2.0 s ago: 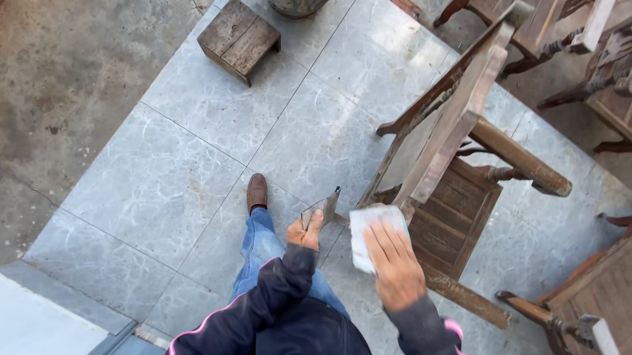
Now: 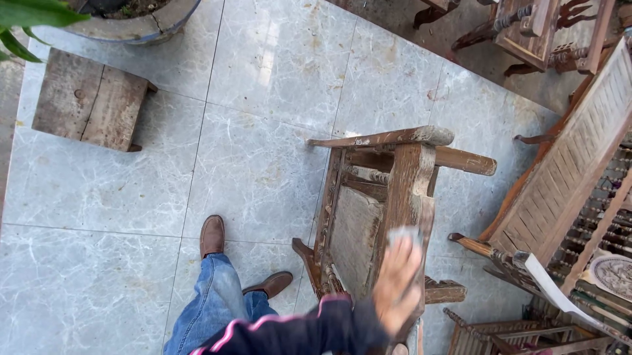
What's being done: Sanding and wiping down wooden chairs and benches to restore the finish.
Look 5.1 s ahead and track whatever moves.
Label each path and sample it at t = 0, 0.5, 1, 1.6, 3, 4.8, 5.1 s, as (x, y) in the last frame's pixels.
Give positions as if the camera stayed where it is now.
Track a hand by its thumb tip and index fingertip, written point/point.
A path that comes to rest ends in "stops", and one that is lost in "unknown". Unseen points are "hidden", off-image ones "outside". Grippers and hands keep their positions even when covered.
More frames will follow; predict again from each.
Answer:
small gray folded sandpaper: (404, 239) (401, 200) (385, 325) (388, 345) (418, 265) (416, 199) (386, 306)
large white and teal sandpaper: hidden hidden hidden outside outside hidden (430, 351)
left hand: (411, 291)/(413, 261) (407, 237)/(405, 204) outside/(394, 326) outside/(400, 354) (431, 319)/(436, 291) (426, 250)/(429, 216) outside/(392, 321)

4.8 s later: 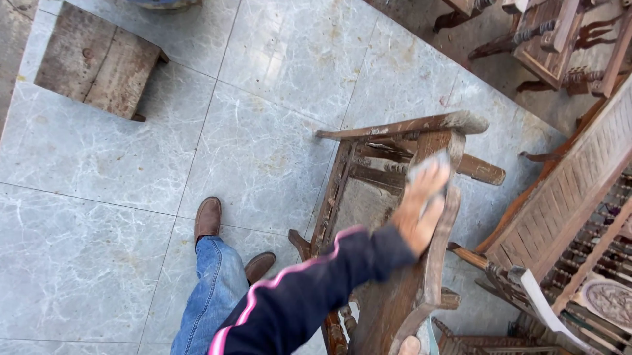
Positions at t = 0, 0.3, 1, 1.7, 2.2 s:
small gray folded sandpaper: (430, 167) (390, 273) (359, 279) (357, 278) (334, 291)
large white and teal sandpaper: hidden (420, 333) (393, 235) (401, 172) (364, 294)
left hand: (436, 218)/(441, 184) (381, 325)/(396, 288) (361, 328)/(367, 293) (359, 324)/(364, 291) (341, 303)/(349, 275)

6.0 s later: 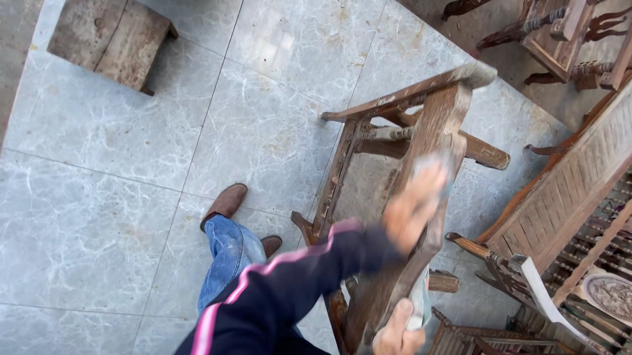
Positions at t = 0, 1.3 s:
small gray folded sandpaper: (433, 170) (333, 294)
left hand: (426, 214)/(437, 185) (329, 318)/(339, 295)

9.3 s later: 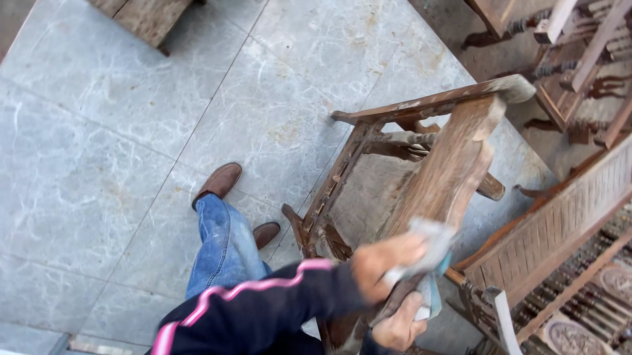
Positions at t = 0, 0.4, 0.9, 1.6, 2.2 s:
small gray folded sandpaper: (425, 247) (379, 254) (418, 150) (349, 226) (356, 229)
large white and teal sandpaper: (431, 293) (429, 246) (410, 220) (395, 167) (433, 70)
left hand: (407, 262)/(423, 243) (359, 270)/(373, 255) (411, 176)/(420, 155) (345, 249)/(348, 231) (348, 256)/(352, 239)
right hand: (412, 283)/(415, 276) (423, 249)/(411, 227) (400, 225)/(386, 225) (375, 198)/(378, 169) (425, 99)/(432, 68)

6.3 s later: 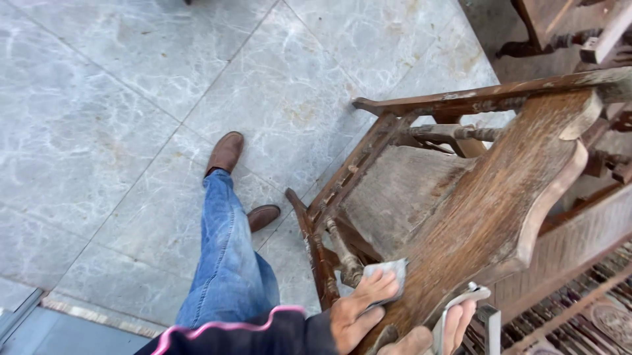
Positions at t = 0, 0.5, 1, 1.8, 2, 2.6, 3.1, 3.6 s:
small gray folded sandpaper: (385, 278) (400, 292) (401, 301) (474, 174) (433, 205) (444, 170) (461, 136) (406, 153)
large white and teal sandpaper: hidden hidden hidden (448, 286) (441, 278) (437, 267) (404, 255) (408, 251)
left hand: (378, 310)/(395, 284) (393, 325)/(405, 307) (392, 337)/(406, 312) (469, 211)/(488, 188) (422, 242)/(441, 216) (438, 200)/(451, 175) (452, 166)/(465, 142) (404, 175)/(412, 161)

